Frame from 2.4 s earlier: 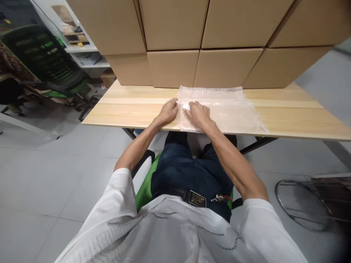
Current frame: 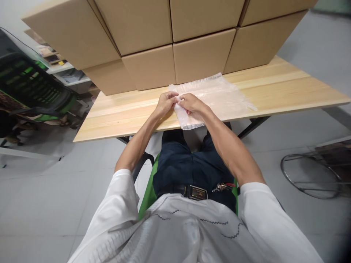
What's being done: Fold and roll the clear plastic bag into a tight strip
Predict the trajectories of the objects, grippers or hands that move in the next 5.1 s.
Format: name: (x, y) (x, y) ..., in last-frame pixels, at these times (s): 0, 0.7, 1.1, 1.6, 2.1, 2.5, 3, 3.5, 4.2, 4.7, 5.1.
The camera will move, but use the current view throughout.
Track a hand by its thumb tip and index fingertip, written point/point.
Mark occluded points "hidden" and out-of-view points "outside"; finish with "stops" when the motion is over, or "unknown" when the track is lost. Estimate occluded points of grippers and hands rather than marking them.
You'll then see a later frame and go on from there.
left hand: (176, 101)/(178, 97) (171, 109)/(179, 103) (172, 111)/(181, 106) (173, 114)/(181, 108) (173, 114)/(182, 108) (172, 114)/(183, 107) (173, 113)/(175, 111) (173, 112)/(177, 110) (174, 109)/(179, 110) (176, 106)/(180, 105) (176, 105)/(181, 104)
right hand: (179, 103)/(179, 105) (181, 104)/(179, 107) (182, 106)/(178, 107) (185, 99)/(180, 98) (181, 108)/(175, 107) (179, 109)/(177, 106) (177, 114)/(176, 101) (181, 111)/(177, 98) (182, 110)/(182, 107) (183, 109)/(185, 113) (187, 108)/(189, 114)

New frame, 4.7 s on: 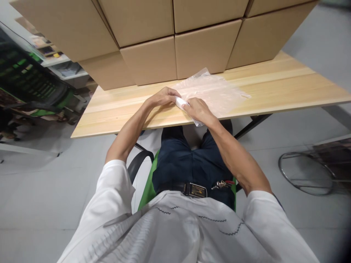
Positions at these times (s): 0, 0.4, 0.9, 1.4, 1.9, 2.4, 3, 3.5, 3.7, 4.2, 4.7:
clear plastic bag: (208, 95) (208, 94) (208, 93) (209, 94) (207, 94) (207, 93) (206, 94) (204, 94) (204, 93) (199, 98) (199, 97)
left hand: (176, 102)/(180, 101) (176, 102)/(182, 100) (179, 98)/(182, 91) (186, 102)/(189, 100) (186, 102)/(188, 100) (186, 102)/(187, 102) (185, 102)/(187, 100) (180, 107)/(187, 101) (181, 108)/(186, 104) (186, 115)/(186, 111) (185, 115)/(182, 112)
right hand: (183, 105)/(186, 109) (188, 104)/(189, 110) (191, 107)/(193, 113) (190, 107)/(192, 113) (204, 109)/(204, 113) (188, 105)/(183, 101) (190, 108)/(185, 102) (191, 108)/(188, 105) (191, 109)/(190, 106) (193, 114)/(189, 110) (196, 115)/(193, 111)

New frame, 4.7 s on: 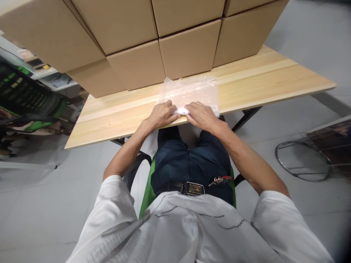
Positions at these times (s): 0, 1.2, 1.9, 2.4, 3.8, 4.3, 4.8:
left hand: (177, 116)/(174, 113) (170, 108)/(172, 100) (180, 103)/(180, 106) (179, 102)/(178, 103) (186, 111)/(188, 107) (188, 108)/(187, 109) (188, 104)/(186, 107)
right hand: (188, 115)/(185, 111) (189, 111)/(188, 111) (187, 103)/(187, 104) (194, 104)/(190, 105) (192, 112)/(187, 109) (192, 107)/(191, 109) (201, 103)/(199, 106)

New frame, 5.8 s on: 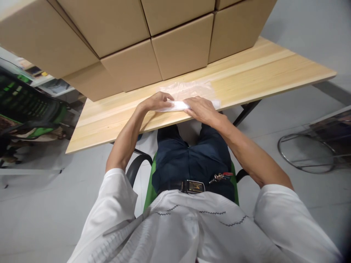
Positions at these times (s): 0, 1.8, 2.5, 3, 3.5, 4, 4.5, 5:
left hand: (172, 106)/(173, 103) (184, 111)/(186, 105) (181, 112)/(184, 105) (180, 107)/(180, 106) (174, 99)/(170, 104) (161, 102)/(166, 102) (166, 102)/(162, 90) (176, 111)/(173, 101)

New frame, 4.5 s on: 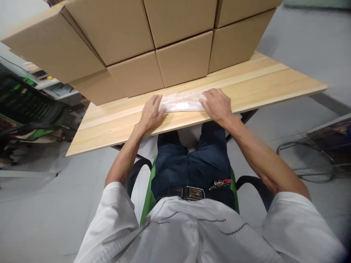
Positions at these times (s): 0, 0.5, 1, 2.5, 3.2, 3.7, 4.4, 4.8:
left hand: (168, 109)/(165, 97) (177, 117)/(174, 107) (165, 117)/(162, 109) unknown
right hand: (199, 100)/(199, 96) (189, 118)/(189, 105) (204, 112)/(206, 104) (186, 110)/(185, 109) (190, 99)/(192, 103) (196, 100)/(199, 100) (203, 99)/(203, 99) (208, 95)/(209, 96)

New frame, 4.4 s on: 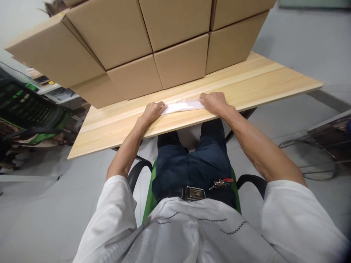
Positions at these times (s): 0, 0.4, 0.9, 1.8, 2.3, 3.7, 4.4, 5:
left hand: (164, 107)/(164, 107) (159, 106)/(158, 100) (181, 111)/(183, 107) (180, 109)/(181, 108) (179, 101)/(178, 105) (177, 107)/(178, 102) (178, 109)/(177, 107) (176, 108)/(176, 103)
right hand: (201, 99)/(202, 99) (206, 95)/(208, 97) (184, 108)/(180, 106) (184, 108)/(183, 106) (182, 101)/(184, 104) (184, 106)/(181, 102) (188, 106)/(186, 103) (188, 106)/(184, 102)

